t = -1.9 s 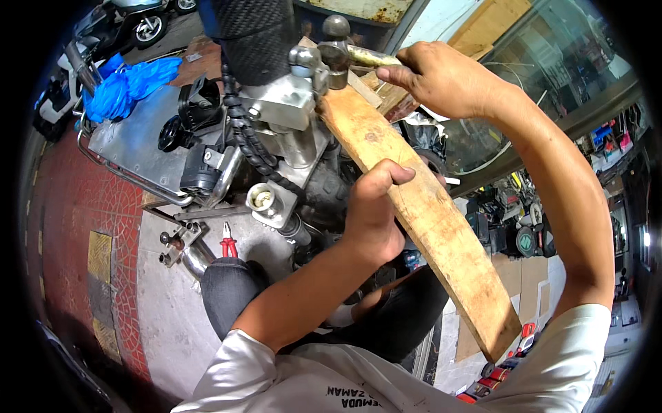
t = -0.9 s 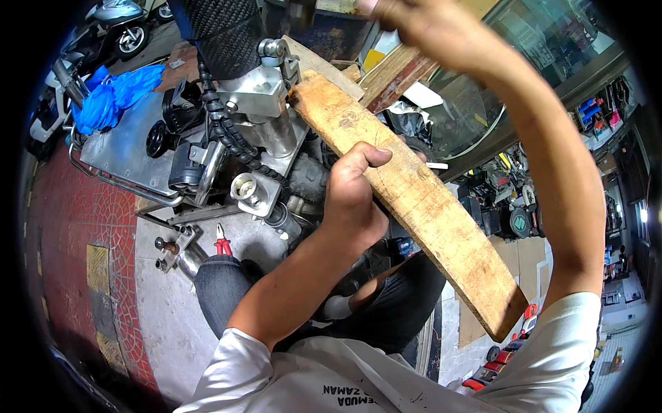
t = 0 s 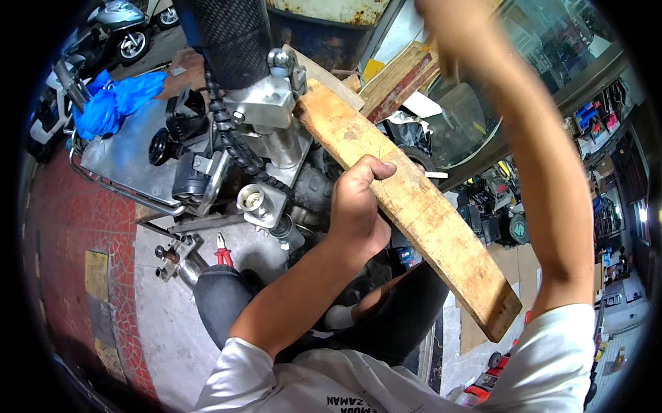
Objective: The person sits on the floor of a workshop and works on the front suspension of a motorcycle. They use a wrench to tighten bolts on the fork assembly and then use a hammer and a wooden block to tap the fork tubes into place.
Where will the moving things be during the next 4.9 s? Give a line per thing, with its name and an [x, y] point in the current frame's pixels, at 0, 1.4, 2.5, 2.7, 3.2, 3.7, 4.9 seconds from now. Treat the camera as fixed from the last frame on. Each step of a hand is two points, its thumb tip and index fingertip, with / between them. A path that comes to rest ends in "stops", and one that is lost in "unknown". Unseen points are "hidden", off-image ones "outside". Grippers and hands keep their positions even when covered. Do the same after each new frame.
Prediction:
wooden plank: [412, 200] [414, 206] [464, 216] [435, 216] [400, 191] [410, 201] [404, 218]
ball-peen hammer: [443, 36] [329, 66] [440, 209] [447, 220] [456, 205] [394, 2] [359, 69]
left hand: [385, 165]/[404, 151] [382, 164]/[404, 151] [468, 239]/[458, 207] [445, 235]/[435, 209] [388, 163]/[406, 159] [359, 144]/[389, 131] [355, 149]/[387, 141]
right hand: outside/[390, 27] [329, 68]/[365, 70] [466, 201]/[455, 215] [460, 206]/[451, 223] [464, 200]/[452, 215] [406, 15]/[423, 41] [366, 73]/[388, 79]

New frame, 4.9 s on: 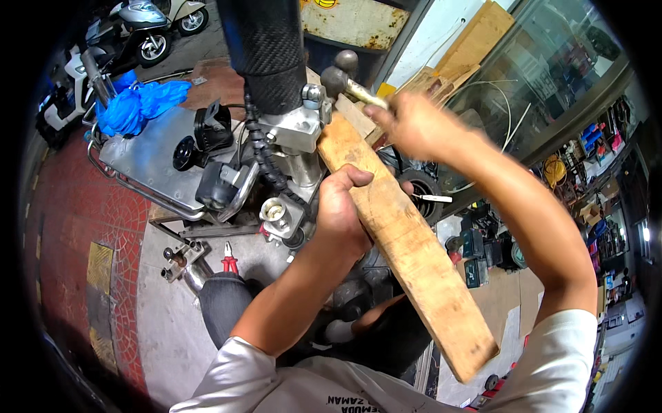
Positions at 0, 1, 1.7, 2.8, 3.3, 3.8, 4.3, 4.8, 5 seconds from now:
wooden plank: [403, 237] [420, 253] [405, 224] [402, 232] [405, 238] [435, 221] [367, 250] [393, 257] [377, 259]
ball-peen hammer: [368, 97] [465, 194] [425, 68] [486, 53] [448, 125] [509, 247] [555, 190] [295, 170] outside
left hand: [361, 173]/[391, 166] [435, 237]/[446, 231] [368, 170]/[392, 162] [363, 173]/[387, 165] [400, 195]/[420, 191] [456, 255]/[453, 229] [382, 271]/[382, 225] [388, 264]/[407, 234] [376, 267]/[392, 236]
right hand: [374, 102]/[394, 107] [470, 191]/[458, 207] [432, 82]/[435, 104] outside/[438, 28] [449, 131]/[452, 161] [516, 247]/[502, 259] [554, 213]/[534, 189] [304, 190]/[348, 186] [373, 12]/[390, 63]

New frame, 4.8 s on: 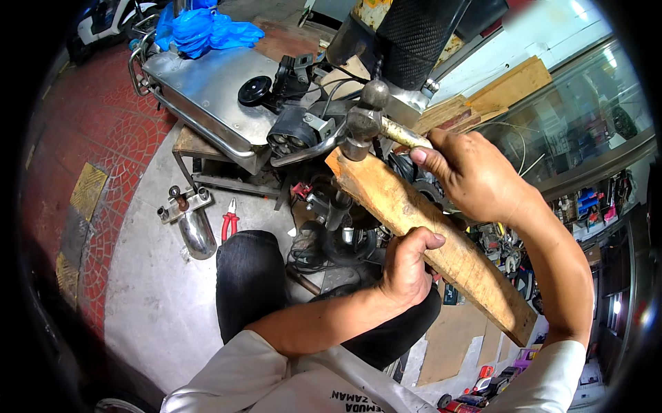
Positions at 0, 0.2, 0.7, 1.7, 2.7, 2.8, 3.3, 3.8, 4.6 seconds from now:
wooden plank: [432, 235] [425, 232] [423, 228] [428, 235] [431, 252] [432, 244] [448, 253] [426, 235] [428, 225]
ball-peen hammer: [403, 135] [522, 44] [488, 64] [423, 138] [425, 159] [451, 173] [529, 300] [513, 288] [469, 107]
left hand: [431, 238]/[445, 220] [427, 236]/[439, 217] [429, 238]/[441, 227] [437, 244]/[445, 235] [437, 250]/[442, 247] [441, 257]/[447, 254] [469, 278]/[461, 281] [444, 258]/[451, 247] [438, 238]/[443, 225]
right hand: [413, 151]/[436, 162] [516, 69]/[502, 96] [495, 107]/[497, 130] [440, 151]/[465, 159] [432, 180]/[458, 188] [456, 188]/[477, 200] [528, 309]/[513, 310] [510, 297]/[502, 285] [485, 125]/[484, 139]

